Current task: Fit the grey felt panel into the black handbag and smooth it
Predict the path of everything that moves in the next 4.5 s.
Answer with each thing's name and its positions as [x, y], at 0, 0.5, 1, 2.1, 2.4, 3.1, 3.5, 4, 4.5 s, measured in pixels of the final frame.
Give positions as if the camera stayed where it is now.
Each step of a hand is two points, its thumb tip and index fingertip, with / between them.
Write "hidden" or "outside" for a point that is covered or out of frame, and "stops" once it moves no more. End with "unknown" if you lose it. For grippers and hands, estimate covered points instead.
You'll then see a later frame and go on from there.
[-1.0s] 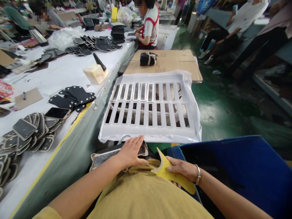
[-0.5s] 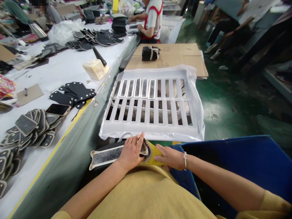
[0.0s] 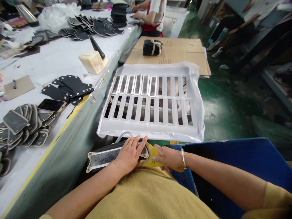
yellow plastic scraper: [157, 158] [156, 158] [152, 155] [165, 144] [167, 138] [158, 129] [161, 133] [166, 138] [162, 138]
left hand: [138, 157]/[147, 137] [137, 151]/[145, 136] [144, 166]/[145, 137] [145, 158]/[139, 134] [144, 158]/[141, 138] [144, 158]/[143, 139] stops
right hand: [152, 158]/[153, 155] [150, 157]/[151, 155] [149, 157]/[149, 154] [156, 147]/[155, 148] [159, 135]/[156, 136] [149, 128]/[149, 130] unknown

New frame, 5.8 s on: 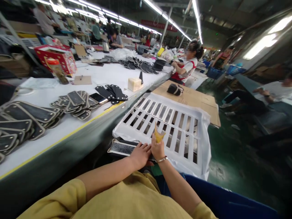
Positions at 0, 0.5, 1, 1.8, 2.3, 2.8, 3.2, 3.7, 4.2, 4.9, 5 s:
black handbag with grey felt base: [128, 150] [130, 151] [133, 151] [134, 148] [133, 149] [132, 149] [127, 150] [130, 151] [129, 150] [131, 146] [131, 146]
yellow plastic scraper: [158, 136] [139, 141] [125, 136] [118, 133] [124, 142] [134, 138] [133, 165] [121, 171] [98, 166] [102, 159] [102, 159]
right hand: [154, 133]/[153, 136] [136, 142]/[140, 141] [116, 133]/[123, 135] [108, 135]/[114, 136] [114, 137]/[119, 140] [125, 132]/[132, 137] [127, 151]/[127, 153] [118, 173]/[120, 173] [95, 162]/[99, 165] [99, 155]/[98, 164] [100, 155]/[98, 164]

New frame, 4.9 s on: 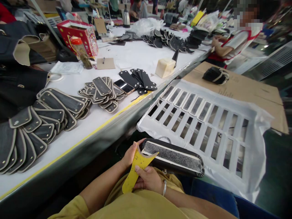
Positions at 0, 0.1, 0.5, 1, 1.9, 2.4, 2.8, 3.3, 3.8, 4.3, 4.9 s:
black handbag with grey felt base: [172, 158] [173, 158] [175, 159] [179, 164] [174, 167] [169, 161] [170, 164] [169, 163] [164, 160] [173, 165] [171, 163]
yellow plastic scraper: [137, 168] [137, 168] [141, 170] [148, 173] [153, 133] [132, 137] [146, 136] [143, 135] [144, 140] [149, 147] [155, 135]
left hand: [135, 141]/[146, 139] [136, 141]/[146, 139] [143, 143]/[149, 140] [148, 145]/[148, 139] [142, 155]/[141, 143] [141, 151]/[142, 143] [140, 157]/[140, 143] [141, 155]/[141, 142] [139, 161]/[136, 145] [142, 160]/[140, 142] [139, 153]/[140, 143]
right hand: [136, 166]/[132, 172] [136, 166]/[132, 172] [137, 167]/[136, 175] [144, 170]/[143, 174] [144, 137]/[145, 133] [130, 142]/[130, 137] [138, 139]/[141, 136] [124, 145]/[120, 143] [138, 135]/[139, 143] [139, 144]/[137, 149] [147, 130]/[146, 137]

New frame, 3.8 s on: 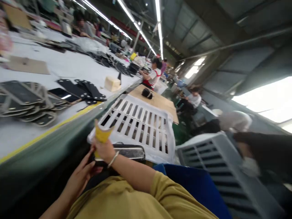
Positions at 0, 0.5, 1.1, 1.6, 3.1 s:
black handbag with grey felt base: [121, 155] [127, 154] [126, 153] [124, 152] [128, 154]
yellow plastic scraper: [101, 137] [106, 142] [111, 132] [93, 135] hidden
left hand: [97, 162]/[93, 151] [100, 158]/[98, 146] [97, 155]/[98, 147] [98, 152]/[100, 146] [106, 150]/[104, 144]
right hand: [95, 134]/[96, 142] [96, 141]/[94, 147] [103, 129]/[103, 136] [88, 136]/[90, 140] [157, 140]/[157, 144]

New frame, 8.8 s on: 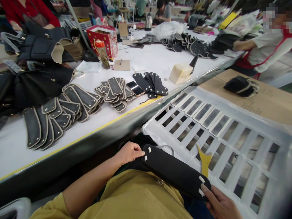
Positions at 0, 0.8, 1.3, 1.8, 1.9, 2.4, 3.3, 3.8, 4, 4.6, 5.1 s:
black handbag with grey felt base: [169, 177] [170, 177] [169, 174] [168, 178] [167, 178] [170, 179] [173, 175] [176, 175] stops
left hand: [145, 152]/[140, 156] [145, 153]/[140, 157] [145, 152]/[140, 156] [144, 152]/[140, 156] [144, 153]/[139, 156] [145, 154]/[151, 155] [171, 180]/[176, 175] [174, 186]/[177, 174] [169, 183]/[176, 170] [166, 178]/[172, 166] [166, 176]/[175, 168]

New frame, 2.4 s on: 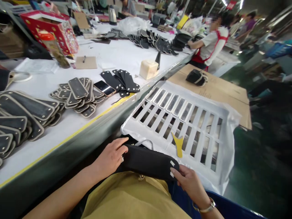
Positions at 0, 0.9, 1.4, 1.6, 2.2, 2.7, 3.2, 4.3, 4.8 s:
black handbag with grey felt base: [146, 171] [148, 166] [151, 166] [150, 165] [153, 164] [151, 164] [152, 165] [154, 161] [156, 161]
black oval panel with white tabs: [148, 162] [151, 163] [153, 163] [152, 161] [154, 162] [152, 162] [153, 162] [154, 163] [156, 163]
left hand: [119, 155]/[125, 154] [148, 172]/[151, 166] [151, 177]/[152, 164] [146, 175]/[150, 161] [143, 171]/[147, 159] [143, 170]/[150, 160] [144, 171]/[148, 161] [166, 175]/[171, 167] [170, 179]/[177, 168]
right hand: [171, 168]/[175, 177] [173, 170]/[180, 179] [178, 168]/[182, 179] [178, 167]/[181, 177] [178, 166]/[181, 176] [176, 167]/[180, 179] [176, 167]/[180, 178] [181, 169]/[183, 180] [182, 171]/[186, 182]

